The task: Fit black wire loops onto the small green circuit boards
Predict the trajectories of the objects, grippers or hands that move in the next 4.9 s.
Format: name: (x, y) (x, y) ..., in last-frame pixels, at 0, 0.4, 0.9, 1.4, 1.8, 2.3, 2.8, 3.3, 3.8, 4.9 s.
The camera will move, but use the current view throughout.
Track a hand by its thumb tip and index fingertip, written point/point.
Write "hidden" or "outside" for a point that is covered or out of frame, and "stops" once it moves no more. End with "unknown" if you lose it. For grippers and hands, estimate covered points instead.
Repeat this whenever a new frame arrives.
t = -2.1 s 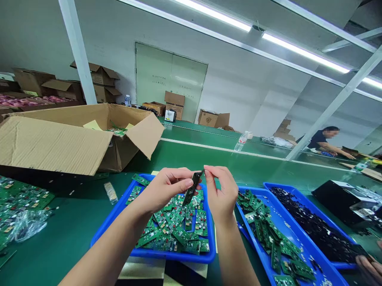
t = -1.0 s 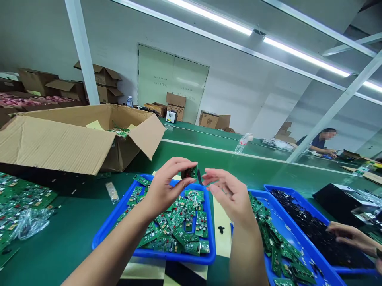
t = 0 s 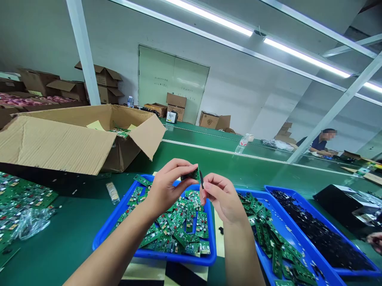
small green circuit board: (191, 175) (196, 179) (194, 175) (195, 179) (196, 174) (194, 173) (193, 176) (194, 175) (195, 178) (191, 184)
left hand: (196, 180)/(200, 169) (198, 187)/(205, 175) (198, 183)/(202, 170) (199, 184)/(204, 178) (199, 181)/(202, 169) (198, 182)/(201, 169) (196, 180)/(199, 168) (197, 181)/(200, 169) (198, 184)/(201, 172) (196, 173)/(204, 174)
right hand: (202, 185)/(204, 191) (198, 182)/(201, 189) (203, 183)/(205, 190) (199, 181)/(201, 186) (203, 181)/(202, 185) (206, 179)/(206, 185) (199, 180)/(201, 189) (201, 181)/(204, 191) (204, 182)/(204, 189) (206, 179)/(208, 172)

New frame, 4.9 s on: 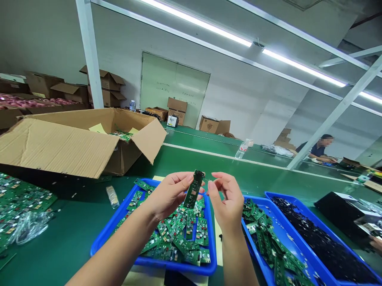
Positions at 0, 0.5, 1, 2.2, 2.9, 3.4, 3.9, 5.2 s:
small green circuit board: (194, 189) (195, 194) (195, 199) hidden hidden hidden hidden hidden
left hand: (199, 178)/(207, 179) (199, 183)/(203, 172) (197, 186)/(203, 182) (227, 218)/(224, 199) outside outside outside outside/(97, 278)
right hand: (208, 184)/(210, 177) (202, 184)/(200, 186) (204, 185)/(202, 191) (291, 260)/(288, 249) (224, 233)/(226, 237) (226, 236)/(233, 239) (227, 235)/(224, 236) (174, 278)/(170, 280)

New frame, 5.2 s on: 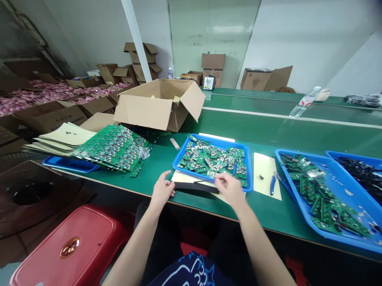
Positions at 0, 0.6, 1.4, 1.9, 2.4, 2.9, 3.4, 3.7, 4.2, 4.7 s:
long black strip loop: (204, 182) (289, 207) (248, 143) (255, 117) (257, 126) (258, 125) (255, 126) (250, 119) (252, 119) (268, 112)
small green circuit board: hidden hidden (203, 145) (238, 127) (237, 135) (240, 136) (239, 134) (235, 131) (237, 132) (233, 120)
yellow backing sheet with black strips: (195, 184) (199, 185) (205, 180) stops
left hand: (174, 183)/(175, 175) (177, 182)/(174, 175) (207, 146)/(206, 145) (246, 117)/(255, 118) (244, 128)/(247, 137) (246, 129)/(254, 135) (246, 123)/(254, 132) (240, 115)/(249, 117) (244, 119)/(249, 130) (237, 123)/(244, 114)
right hand: (217, 180)/(215, 182) (294, 180)/(298, 179) (245, 128)/(239, 122) (257, 124)/(265, 97) (251, 128)/(249, 104) (251, 129)/(246, 105) (250, 127)/(252, 101) (253, 125)/(252, 112) (258, 121)/(252, 121) (335, 113)/(352, 100)

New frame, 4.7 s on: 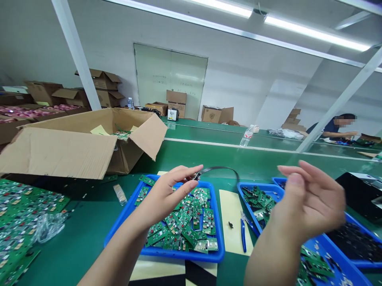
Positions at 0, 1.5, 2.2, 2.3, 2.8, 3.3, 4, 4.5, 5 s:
long black strip loop: (228, 168) (200, 232) (220, 231) (217, 227) (215, 212) (207, 189) (207, 174) (208, 168) (215, 174)
small green circuit board: (192, 178) (185, 177) (191, 190) (194, 190) (195, 194) (190, 197) (190, 187) (196, 190) (192, 176)
left hand: (197, 183)/(204, 168) (186, 188)/(195, 183) (195, 201)/(201, 182) (196, 202)/(203, 182) (199, 185)/(209, 179) (201, 188)/(205, 192) (191, 191)/(199, 182) (192, 198)/(206, 180) (190, 185)/(200, 170)
right hand: (289, 176)/(299, 165) (197, 199)/(188, 203) (196, 198)/(203, 213) (197, 195)/(203, 208) (208, 185)/(206, 192) (209, 190)/(209, 197) (222, 184)/(221, 171) (213, 187)/(208, 188) (215, 187)/(208, 185)

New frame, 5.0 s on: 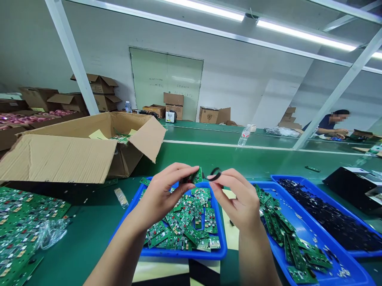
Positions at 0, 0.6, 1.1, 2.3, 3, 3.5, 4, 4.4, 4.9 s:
long black strip loop: (214, 173) (235, 241) (225, 235) (218, 168) (221, 161) (223, 158) (204, 182) (197, 194) (194, 181)
small green circuit board: (193, 176) (203, 187) (198, 181) (203, 187) hidden hidden hidden hidden hidden
small green circuit board: hidden hidden hidden hidden (145, 186) (151, 174) (175, 178) (179, 175) (179, 182)
left hand: (190, 185)/(200, 170) (191, 193)/(212, 184) (188, 186)/(205, 174) (207, 193)/(217, 185) (148, 186)/(144, 186) (154, 176)/(152, 177) (183, 169)/(182, 167) (194, 174)/(189, 176) (195, 186)/(188, 190)
right hand: (215, 185)/(208, 183) (247, 172)/(230, 173) (204, 188)/(203, 202) (211, 179)/(216, 153) unknown

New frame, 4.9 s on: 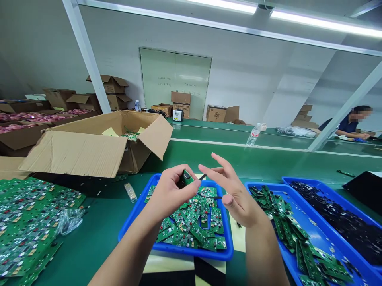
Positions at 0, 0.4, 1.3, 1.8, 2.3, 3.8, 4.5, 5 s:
long black strip loop: (202, 178) (184, 214) (228, 210) (232, 214) (220, 197) (217, 183) (217, 178) (219, 167)
small green circuit board: (186, 179) (175, 179) (196, 180) (191, 181) (198, 196) (203, 190) (205, 193) (204, 179)
left hand: (202, 184)/(195, 187) (194, 185)/(190, 186) (203, 183)/(210, 184) (197, 181)/(206, 178) (204, 187)/(218, 177) (210, 175)/(218, 180) (213, 188)/(210, 210) (203, 184)/(218, 164)
right hand: (225, 204)/(200, 168) (271, 164)/(249, 150) (215, 183)/(215, 192) (220, 184)/(219, 193) (212, 189)/(212, 199) (220, 178)/(218, 166) (226, 174)/(218, 162) (215, 181)/(211, 181)

